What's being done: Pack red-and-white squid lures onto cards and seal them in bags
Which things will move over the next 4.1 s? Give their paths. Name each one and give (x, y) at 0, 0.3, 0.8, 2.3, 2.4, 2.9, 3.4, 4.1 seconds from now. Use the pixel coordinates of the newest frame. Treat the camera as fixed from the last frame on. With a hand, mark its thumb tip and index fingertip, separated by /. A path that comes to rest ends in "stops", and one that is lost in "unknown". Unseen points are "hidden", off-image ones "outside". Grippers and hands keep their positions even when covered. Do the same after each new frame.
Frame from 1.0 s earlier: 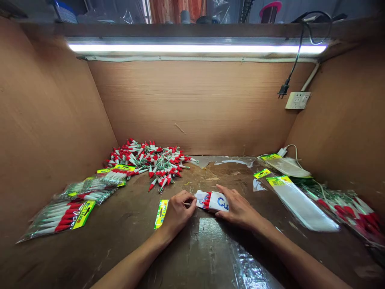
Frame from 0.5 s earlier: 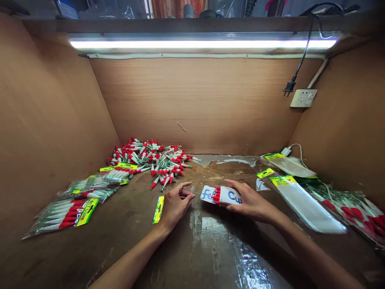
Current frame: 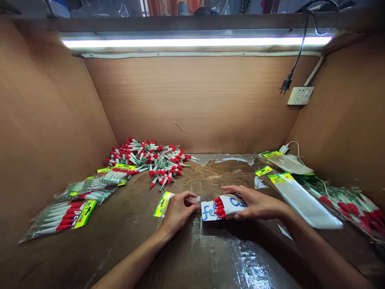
white card sleeve with blue lettering: (225, 207) (223, 208) (220, 204) (214, 204) (214, 204) (215, 205) (211, 208) (213, 208)
bunch of red-and-white squid lures: (220, 208) (218, 208) (211, 204) (208, 204) (208, 204) (208, 206) (202, 209) (202, 205)
left hand: (197, 205)/(198, 199) (197, 208)/(202, 200) (202, 206)/(207, 206) (201, 221)/(202, 191) (201, 225)/(202, 193) (203, 232)/(203, 194) (202, 227)/(203, 192) (202, 211)/(202, 212)
right hand: (239, 220)/(223, 189) (237, 221)/(222, 190) (227, 217)/(219, 188) (224, 217)/(215, 189) (224, 218)/(215, 189) (224, 219)/(216, 189) (219, 224)/(212, 192) (218, 222)/(209, 189)

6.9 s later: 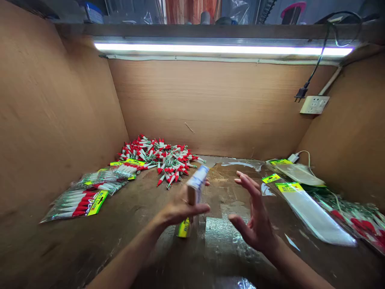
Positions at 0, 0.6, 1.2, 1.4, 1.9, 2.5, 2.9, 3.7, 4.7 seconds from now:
white card sleeve with blue lettering: (197, 183) (197, 192) (198, 201) (202, 200) (237, 185) (244, 181) stops
clear bag with yellow header: (188, 211) (195, 227) (203, 245) (205, 244) (202, 241) (207, 221) (206, 229) stops
bunch of red-and-white squid lures: hidden hidden (201, 238) (204, 238) (200, 230) (207, 209) (209, 217) stops
right hand: (229, 214)/(241, 179) (226, 201)/(230, 177) (222, 193)/(217, 180) (208, 182)/(201, 179) (238, 180)/(241, 174) (210, 213)/(206, 216) (228, 196)/(225, 193) (226, 197)/(223, 196) (226, 202)/(220, 200)

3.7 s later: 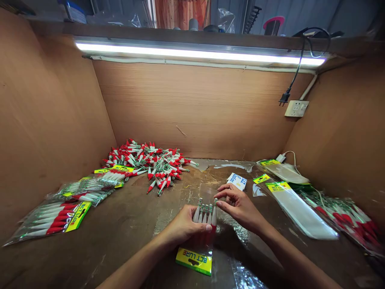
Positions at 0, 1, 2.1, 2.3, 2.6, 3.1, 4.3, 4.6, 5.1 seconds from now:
clear bag with yellow header: (200, 238) (197, 239) (201, 248) (201, 245) (200, 244) (198, 238) (204, 239) (207, 241) (207, 231)
bunch of red-and-white squid lures: (203, 225) (202, 224) (205, 233) (204, 231) (203, 232) (202, 224) (207, 226) (208, 230) (208, 224)
left hand: (213, 228)/(211, 226) (211, 226)/(210, 216) (214, 235)/(214, 224) (213, 232)/(213, 221) (210, 229)/(211, 220) (209, 225)/(208, 212) (210, 229)/(211, 220) (211, 233)/(213, 222) (216, 229)/(215, 200)
right hand: (219, 202)/(216, 200) (218, 207)/(213, 205) (213, 210)/(215, 213) (214, 212)/(216, 215) (212, 217)/(213, 219) (214, 207)/(215, 210) (216, 204)/(216, 208) (215, 205)/(217, 210) (216, 216)/(217, 218)

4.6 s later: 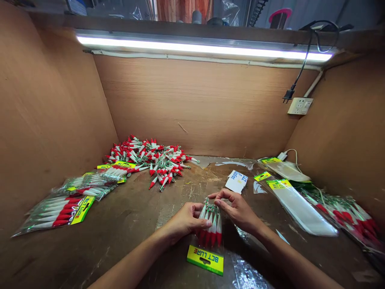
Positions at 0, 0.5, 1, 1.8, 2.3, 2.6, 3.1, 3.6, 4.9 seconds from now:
clear bag with yellow header: (208, 235) (208, 225) (209, 236) (204, 211) (204, 214) (203, 212) (205, 223) (208, 228) (205, 215)
bunch of red-and-white squid lures: (209, 225) (209, 219) (212, 224) (204, 205) (204, 207) (204, 206) (209, 214) (210, 219) (205, 208)
left hand: (212, 227)/(214, 217) (217, 223)/(216, 196) (215, 231)/(211, 228) (204, 201)/(204, 204) (203, 202)/(202, 204) (204, 202)/(199, 201) (208, 209)/(206, 202) (211, 218)/(211, 204) (208, 208)/(206, 208)
right hand: (216, 200)/(218, 205) (218, 211)/(218, 213) (218, 211)/(218, 213) (210, 203)/(211, 207) (210, 203)/(207, 205) (212, 201)/(212, 190) (217, 201)/(212, 198) (215, 204)/(213, 205) (216, 197)/(216, 190)

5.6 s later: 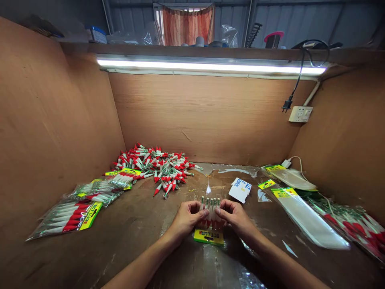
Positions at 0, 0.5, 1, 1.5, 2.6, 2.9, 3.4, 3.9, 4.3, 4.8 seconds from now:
clear bag with yellow header: (210, 221) (209, 237) (212, 243) (213, 252) (212, 246) (210, 245) (211, 250) (214, 262) (212, 259) (209, 261)
bunch of red-and-white squid lures: (211, 216) (210, 229) (212, 236) (212, 245) (212, 237) (210, 236) (211, 243) (214, 251) (212, 249) (210, 251)
left hand: (210, 212)/(207, 213) (211, 208)/(212, 211) (208, 206)/(212, 212) (210, 212)/(213, 212) (203, 202)/(208, 202) (201, 201)/(207, 201) (204, 202)/(210, 204) (212, 221)/(210, 223) (210, 223)/(211, 222) (212, 235)/(213, 223)
right hand: (216, 208)/(219, 212) (217, 207)/(215, 212) (217, 208)/(221, 215) (213, 209)/(206, 205) (275, 201)/(260, 191) (265, 207)/(254, 208) (216, 221)/(212, 216) (217, 224)/(216, 228) (217, 223)/(214, 223) (221, 226)/(212, 226)

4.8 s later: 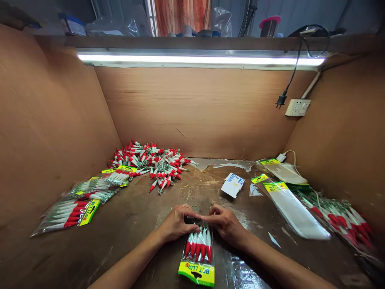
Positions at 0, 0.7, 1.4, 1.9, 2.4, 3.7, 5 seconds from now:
white card sleeve with blue lettering: (232, 185) (232, 183) (206, 229) (206, 229) (214, 225) (196, 213) (195, 206)
red-and-white squid lure: hidden hidden hidden hidden (171, 159) (209, 204) (200, 215)
red-and-white squid lure: hidden hidden hidden hidden hidden (196, 185) (213, 182)
left hand: (201, 229)/(203, 218) (206, 244)/(207, 225) unknown
right hand: (211, 221)/(202, 220) (229, 199)/(224, 188) (229, 165)/(220, 169) (171, 173)/(173, 172) (175, 158)/(173, 160) (214, 202)/(213, 201) (215, 183)/(215, 187)

